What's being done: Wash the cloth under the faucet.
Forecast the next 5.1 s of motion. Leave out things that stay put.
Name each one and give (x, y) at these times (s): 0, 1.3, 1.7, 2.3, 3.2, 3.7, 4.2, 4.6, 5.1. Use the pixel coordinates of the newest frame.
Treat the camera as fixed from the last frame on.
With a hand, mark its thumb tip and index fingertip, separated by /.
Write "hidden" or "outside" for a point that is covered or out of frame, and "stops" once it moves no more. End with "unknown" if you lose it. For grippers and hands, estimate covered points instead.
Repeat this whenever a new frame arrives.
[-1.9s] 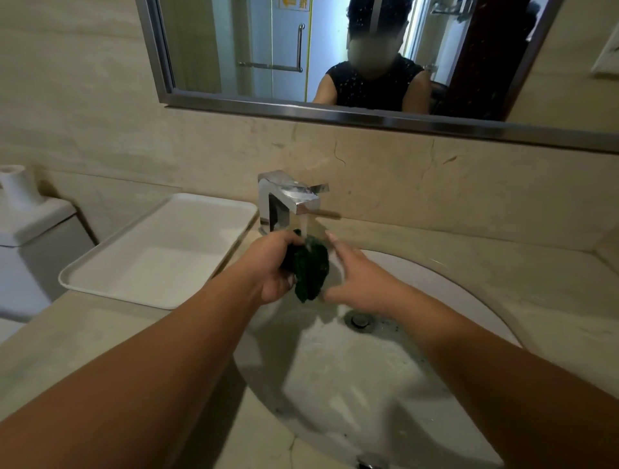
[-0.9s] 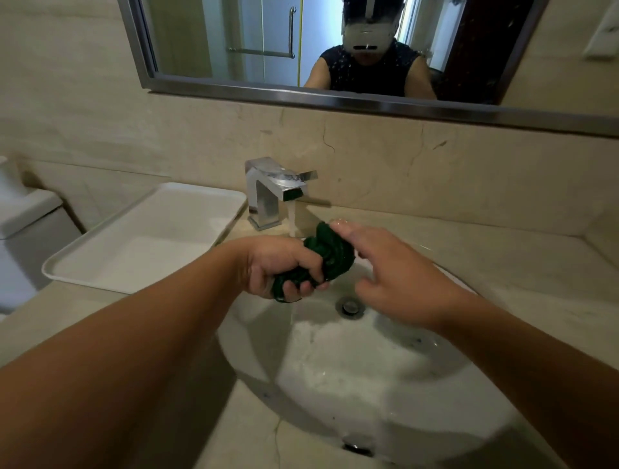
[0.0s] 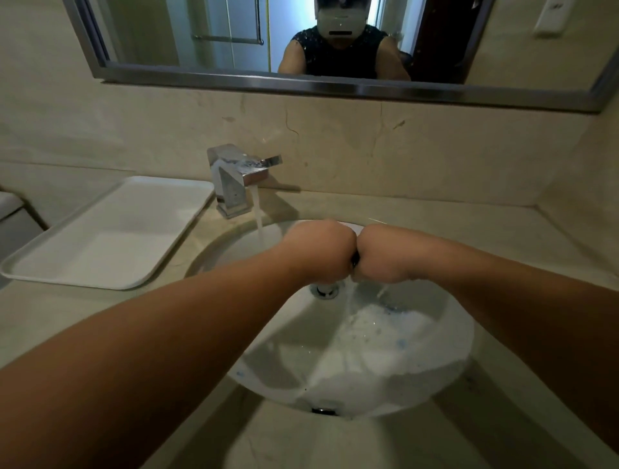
dark green cloth: (355, 258) (268, 252) (276, 235) (276, 236) (286, 258) (263, 282) (272, 262) (275, 259) (253, 249)
left hand: (338, 254)/(335, 258) (266, 219)/(266, 228) (277, 201)/(275, 220) (245, 236)/(246, 225) (225, 218)/(232, 216) (249, 199)/(255, 205) (254, 212)/(265, 199) (260, 220)/(251, 202) (233, 228)/(235, 224)
right hand: (358, 270)/(362, 270) (271, 232)/(276, 245) (285, 185)/(289, 206) (303, 177)/(298, 194) (318, 167)/(314, 175) (265, 225)/(247, 216) (257, 285)/(263, 266) (275, 274)/(281, 272) (273, 248)/(262, 242)

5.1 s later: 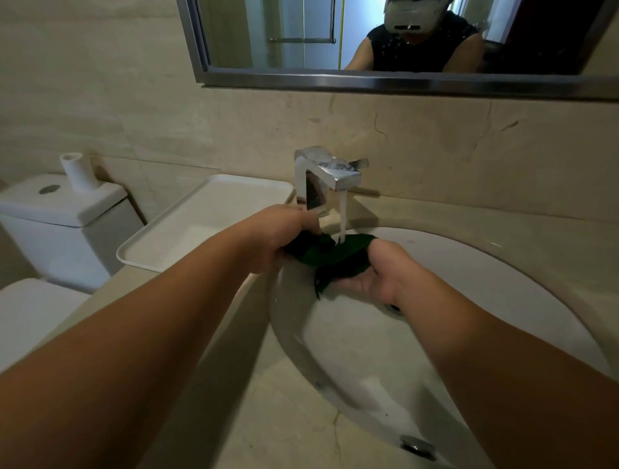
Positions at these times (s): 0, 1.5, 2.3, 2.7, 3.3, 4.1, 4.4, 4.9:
dark green cloth: (334, 255) (409, 267) (460, 269) (451, 276) (390, 268) (343, 226) (342, 247) (345, 243)
left hand: (318, 232)/(320, 229) (388, 255)/(378, 246) (502, 293)/(510, 279) (438, 269)/(439, 270) (379, 286)/(376, 257) (332, 227)/(338, 205) (344, 248)/(340, 232) (316, 193)/(331, 195)
right hand: (352, 255)/(340, 248) (435, 269)/(439, 270) (477, 263)/(473, 197) (471, 275)/(473, 283) (395, 298)/(396, 276) (358, 219)/(349, 214) (356, 214)/(353, 215) (362, 197)/(356, 201)

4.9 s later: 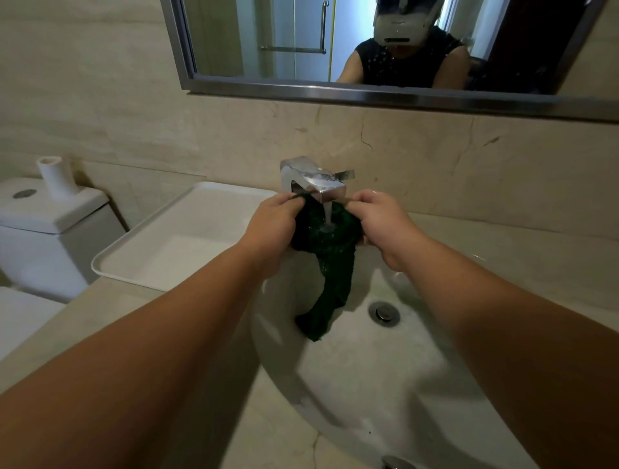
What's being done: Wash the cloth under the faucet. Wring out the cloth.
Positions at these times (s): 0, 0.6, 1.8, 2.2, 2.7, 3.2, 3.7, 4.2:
dark green cloth: (330, 254) (323, 271) (356, 312) (394, 289) (440, 308) (423, 298) (409, 234) (420, 289)
left hand: (301, 204)/(316, 206) (321, 209)/(328, 210) (352, 232)/(344, 240) (374, 209)/(365, 226) (416, 205)/(422, 218) (431, 240)/(442, 217) (400, 144)/(415, 111) (415, 246)/(428, 243)
right hand: (347, 209)/(341, 213) (347, 184)/(341, 182) (423, 269)/(424, 286) (461, 225)/(468, 250) (476, 218)/(469, 239) (493, 219)/(475, 228) (410, 338)/(406, 322) (440, 270)/(435, 211)

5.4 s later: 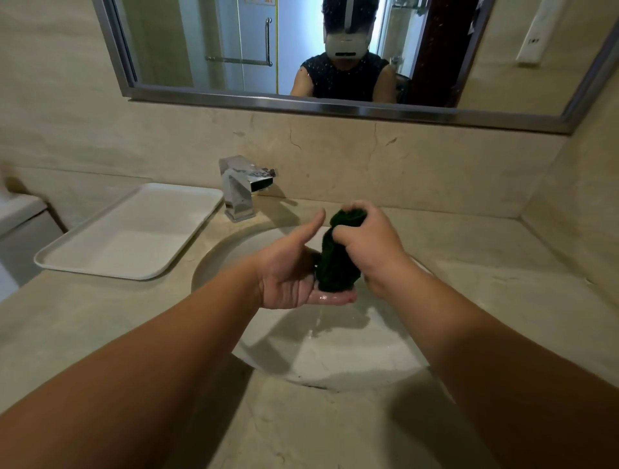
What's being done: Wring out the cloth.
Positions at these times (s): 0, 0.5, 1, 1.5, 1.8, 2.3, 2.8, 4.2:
dark green cloth: (338, 256) (314, 244) (311, 276) (336, 275) (335, 245) (303, 255) (297, 270) (216, 278)
left hand: (335, 220)/(353, 273) (336, 269)/(334, 269) (338, 295)/(323, 283) (324, 275)/(325, 251) (321, 255)/(325, 243) (317, 277)/(310, 263) (326, 293)/(305, 273) (231, 263)/(237, 266)
right hand: (335, 233)/(339, 210) (343, 280)/(312, 219) (336, 270)/(329, 235) (351, 271)/(346, 279) (336, 267)/(334, 258) (350, 256)/(302, 217) (332, 263)/(331, 244) (257, 264)/(246, 249)

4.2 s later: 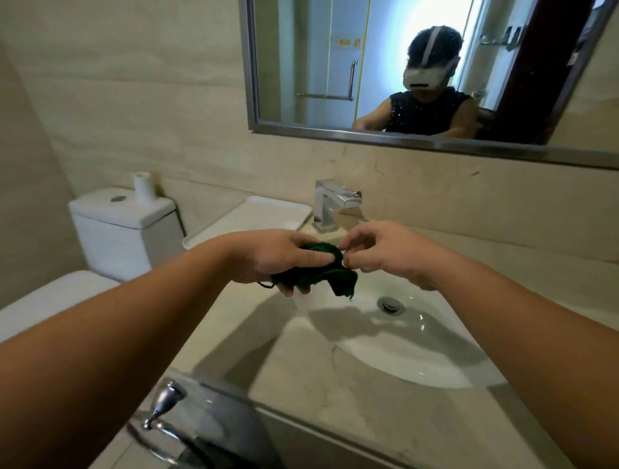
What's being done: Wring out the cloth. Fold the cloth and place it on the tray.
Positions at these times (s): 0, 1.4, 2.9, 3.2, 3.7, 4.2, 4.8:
dark green cloth: (319, 271) (216, 251) (220, 274) (197, 282) (168, 151) (211, 340) (244, 314)
left hand: (334, 259)/(334, 264) (192, 213)/(202, 212) (179, 164)/(178, 167) (143, 204)/(134, 193) (54, 80)/(37, 64) (115, 339)/(114, 327) (178, 263)/(181, 267)
right hand: (351, 264)/(343, 252) (245, 182)/(227, 186) (243, 232)/(231, 220) (272, 299)/(259, 297) (251, 74)/(278, 97) (262, 322)/(261, 327) (299, 278)/(298, 282)

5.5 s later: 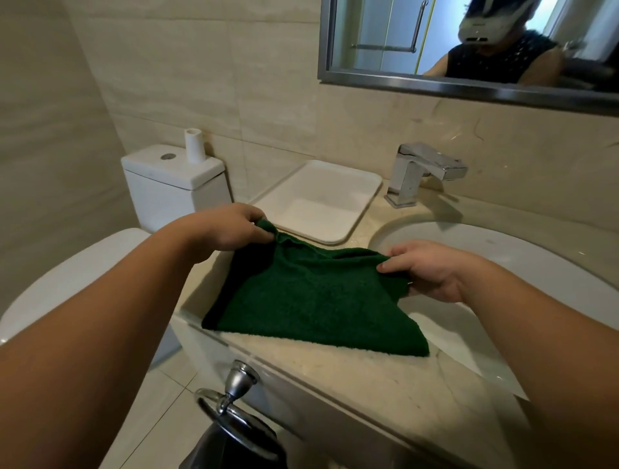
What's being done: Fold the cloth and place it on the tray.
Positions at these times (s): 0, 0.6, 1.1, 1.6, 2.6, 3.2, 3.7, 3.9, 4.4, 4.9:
dark green cloth: (314, 295) (318, 260) (308, 293) (333, 293) (256, 305) (257, 298) (249, 298) (253, 304) (269, 287) (277, 290)
left hand: (272, 238)/(269, 240) (242, 263)/(249, 252) (263, 250)/(250, 258) (324, 282)/(317, 261) (237, 253)/(250, 245) (227, 302)/(233, 310) (229, 356)/(238, 318) (218, 343)/(226, 330) (254, 267)/(252, 264) (264, 277)/(253, 266)
right hand: (380, 270)/(377, 271) (390, 269)/(383, 259) (379, 257)/(386, 272) (371, 255)/(369, 256) (249, 268)/(247, 273) (271, 283)/(270, 275) (254, 346)/(264, 293) (271, 367)/(266, 319) (305, 268)/(298, 274) (296, 286)/(303, 280)

